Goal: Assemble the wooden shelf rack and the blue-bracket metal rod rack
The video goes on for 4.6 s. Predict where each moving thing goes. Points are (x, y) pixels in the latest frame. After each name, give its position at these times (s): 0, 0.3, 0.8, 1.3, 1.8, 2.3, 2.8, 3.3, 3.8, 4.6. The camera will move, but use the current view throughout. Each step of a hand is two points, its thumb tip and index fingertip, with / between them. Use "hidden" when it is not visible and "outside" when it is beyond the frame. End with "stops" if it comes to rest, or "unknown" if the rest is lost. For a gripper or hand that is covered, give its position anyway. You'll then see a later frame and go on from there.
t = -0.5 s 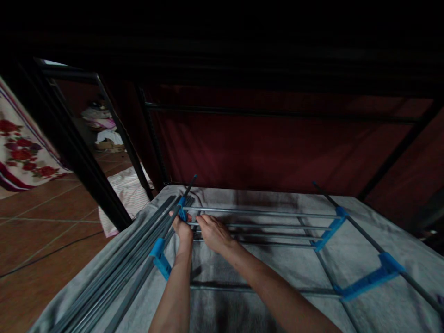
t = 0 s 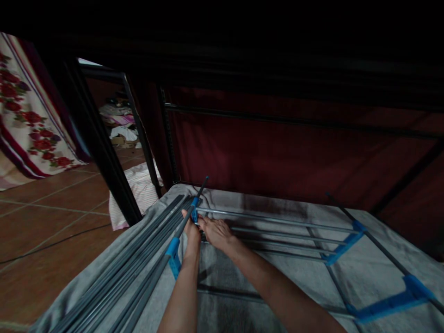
metal rod rack with blue brackets: (264, 244) (264, 244) (261, 244) (262, 244) (262, 245) (262, 244) (261, 241) (266, 236) stops
right hand: (202, 226)/(200, 226) (201, 226)/(198, 223) (200, 225)/(197, 225) (201, 225)/(196, 219) (201, 225)/(197, 222) (201, 225)/(197, 223) (280, 269)/(274, 252) (329, 265)/(334, 253) (332, 256)/(332, 247) (329, 252)/(328, 246)

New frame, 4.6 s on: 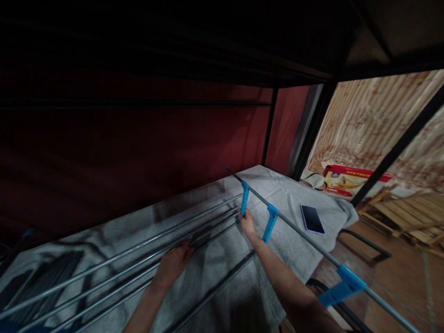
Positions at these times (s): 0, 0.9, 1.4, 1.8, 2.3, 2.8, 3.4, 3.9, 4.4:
metal rod rack with blue brackets: (186, 240) (186, 241) (185, 242) (185, 243) (185, 242) (187, 244) (182, 250) stops
left hand: (191, 248)/(192, 241) (199, 242)/(200, 239) (198, 239)/(200, 237) (199, 241)/(200, 238) (199, 240)/(199, 239) (192, 260)/(196, 249) (188, 261)/(193, 255) (188, 260)/(193, 254) (187, 258)/(191, 252)
right hand: (240, 215)/(239, 211) (239, 217)/(238, 213) (238, 216)/(238, 211) (239, 217)/(237, 212) (239, 218)/(237, 213) (241, 226)/(237, 217) (238, 227)/(233, 220) (238, 227)/(233, 219) unknown

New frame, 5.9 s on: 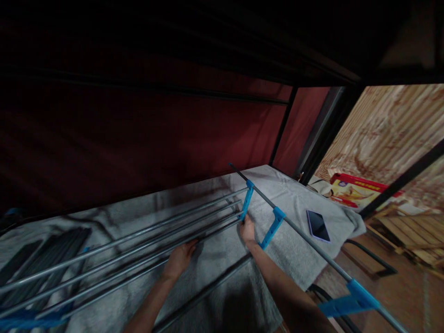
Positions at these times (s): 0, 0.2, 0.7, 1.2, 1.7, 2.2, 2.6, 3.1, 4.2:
metal rod rack with blue brackets: (189, 236) (192, 234) (193, 233) (192, 234) (192, 234) (193, 233) (193, 233) (193, 232) (176, 248)
left hand: (193, 247)/(198, 241) (194, 245)/(199, 240) (194, 254)/(200, 241) (203, 221)/(204, 209) (220, 216)/(220, 211) (218, 214)/(220, 209) (218, 214)/(220, 211) (219, 214)/(220, 212) (212, 222)/(218, 215)
right hand: (242, 224)/(240, 214) (243, 223)/(241, 214) (243, 224)/(240, 215) (247, 206)/(246, 197) (246, 206)/(245, 201) (246, 206)/(245, 200) (246, 207)/(245, 201) (246, 207)/(245, 199) (242, 218)/(245, 205)

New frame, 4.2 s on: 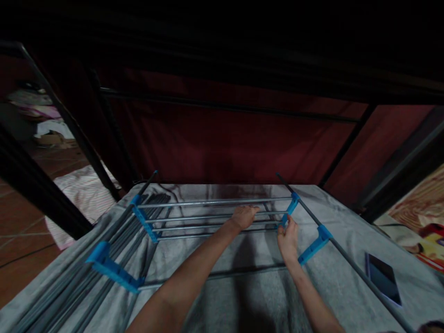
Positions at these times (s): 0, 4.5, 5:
metal rod rack with blue brackets: (222, 228) hidden (235, 221)
right hand: (281, 225)/(286, 214) (255, 229)/(250, 218) (295, 207)/(295, 196)

